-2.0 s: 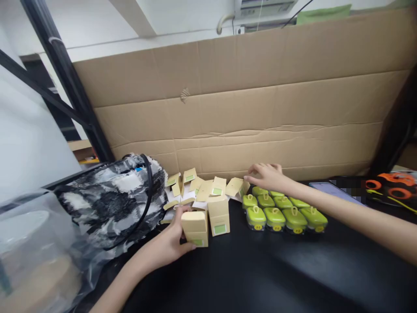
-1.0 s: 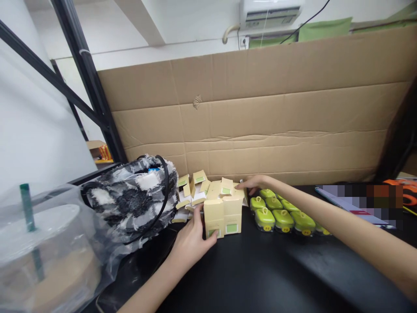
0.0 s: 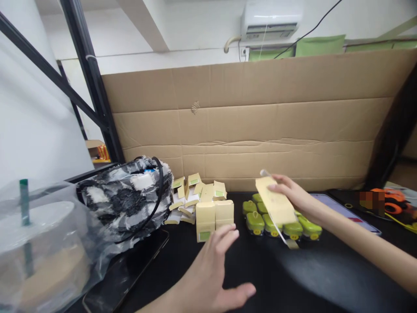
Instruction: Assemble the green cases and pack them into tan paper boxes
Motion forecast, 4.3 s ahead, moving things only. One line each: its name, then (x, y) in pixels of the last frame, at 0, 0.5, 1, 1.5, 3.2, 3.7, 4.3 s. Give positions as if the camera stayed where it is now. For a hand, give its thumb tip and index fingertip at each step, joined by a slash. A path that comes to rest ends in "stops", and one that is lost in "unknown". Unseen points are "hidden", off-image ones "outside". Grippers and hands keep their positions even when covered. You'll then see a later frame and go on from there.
tan paper box: (276, 205) (268, 266) (259, 254) (259, 254) (184, 229) (186, 225) (190, 222)
tan paper box: (220, 190) (220, 190) (220, 190) (220, 190) (219, 191) (224, 181) (275, 215)
left hand: (248, 288)/(238, 234) outside/(271, 265) (262, 300)/(262, 270) outside/(262, 270) (181, 252)/(191, 213) (188, 230)/(185, 197) (229, 245)/(216, 236)
right hand: (264, 185)/(263, 179) (278, 273)/(268, 247) outside/(280, 309) (283, 289)/(274, 290) (225, 187)/(226, 185) (230, 176)/(231, 175) (292, 204)/(298, 216)

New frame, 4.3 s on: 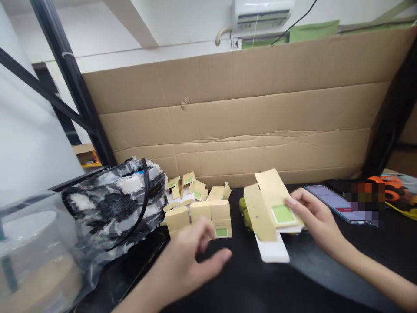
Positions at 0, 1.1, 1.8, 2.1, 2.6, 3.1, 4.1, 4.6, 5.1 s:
tan paper box: (270, 211) (254, 235) (254, 239) (257, 240) (258, 239) (263, 246) (258, 254) (246, 229) hidden
tan paper box: (218, 193) (218, 193) (218, 193) (218, 193) (218, 193) (218, 193) (222, 179) (223, 174) (302, 186)
left hand: (222, 246)/(210, 237) (250, 246)/(229, 223) (263, 268)/(257, 233) (252, 252)/(262, 238) (250, 249)/(242, 224) (257, 264)/(253, 232) (250, 286)/(242, 230) (244, 249)/(234, 208) unknown
right hand: (286, 199)/(294, 210) (297, 269)/(291, 256) (287, 301)/(277, 300) (281, 276)/(271, 276) (283, 280)/(276, 284) (280, 274)/(270, 268) unknown

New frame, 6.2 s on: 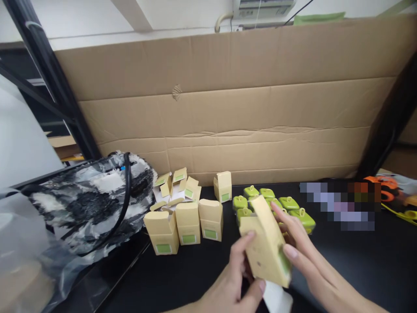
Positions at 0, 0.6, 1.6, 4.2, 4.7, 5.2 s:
tan paper box: (266, 243) (246, 228) (256, 236) hidden (238, 182) (238, 182)
tan paper box: (180, 179) (180, 179) (180, 179) (250, 193) (266, 275) (259, 268)
left hand: (263, 284)/(250, 232) (248, 253)/(243, 222) (264, 279)/(254, 236) unknown
right hand: (285, 241)/(272, 210) (277, 303)/(263, 239) (277, 272)/(270, 265) (252, 194)/(245, 175) outside/(270, 287) outside/(279, 306)

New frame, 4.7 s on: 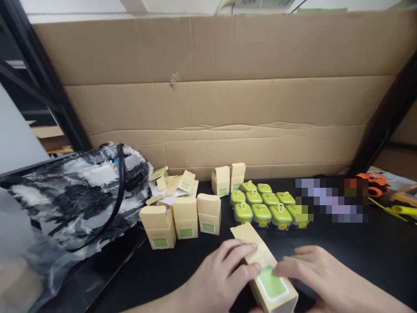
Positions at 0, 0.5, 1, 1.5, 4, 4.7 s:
tan paper box: (264, 268) (257, 260) (256, 261) (256, 257) (251, 174) (251, 174)
tan paper box: (186, 183) (186, 183) (186, 183) (186, 183) (260, 244) (261, 271)
left hand: outside/(260, 270) (252, 308)/(265, 268) outside/(265, 269) (251, 295)/(265, 278) unknown
right hand: (285, 312)/(269, 280) (290, 312)/(278, 299) (290, 311)/(280, 307) (280, 282)/(264, 242) (263, 253)/(263, 232) outside/(267, 272)

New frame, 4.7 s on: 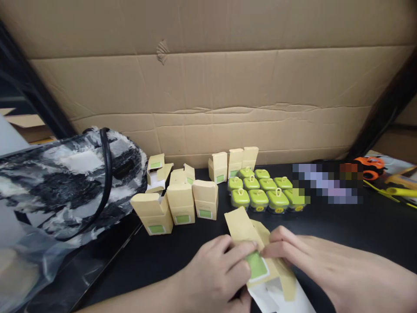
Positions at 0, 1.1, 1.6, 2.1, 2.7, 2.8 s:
left hand: (251, 282)/(251, 273) (255, 303)/(263, 268) outside/(264, 269) outside/(263, 269) outside/(264, 266) (258, 301)/(263, 266)
right hand: outside/(262, 253) (283, 302)/(273, 304) (283, 295)/(270, 286) (283, 294)/(282, 309) (282, 292)/(283, 310) (274, 281)/(267, 276)

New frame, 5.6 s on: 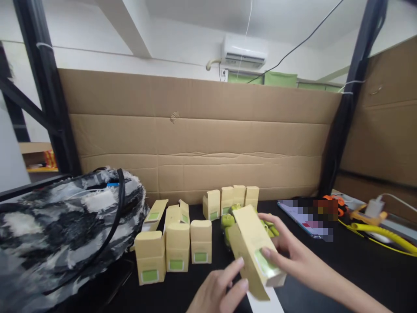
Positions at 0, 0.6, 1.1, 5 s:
tan paper box: (255, 248) (243, 275) (244, 274) (266, 202)
tan paper box: (177, 214) (177, 214) (177, 214) (245, 275)
right hand: (261, 245)/(256, 220) outside/(260, 307) outside outside/(244, 275)

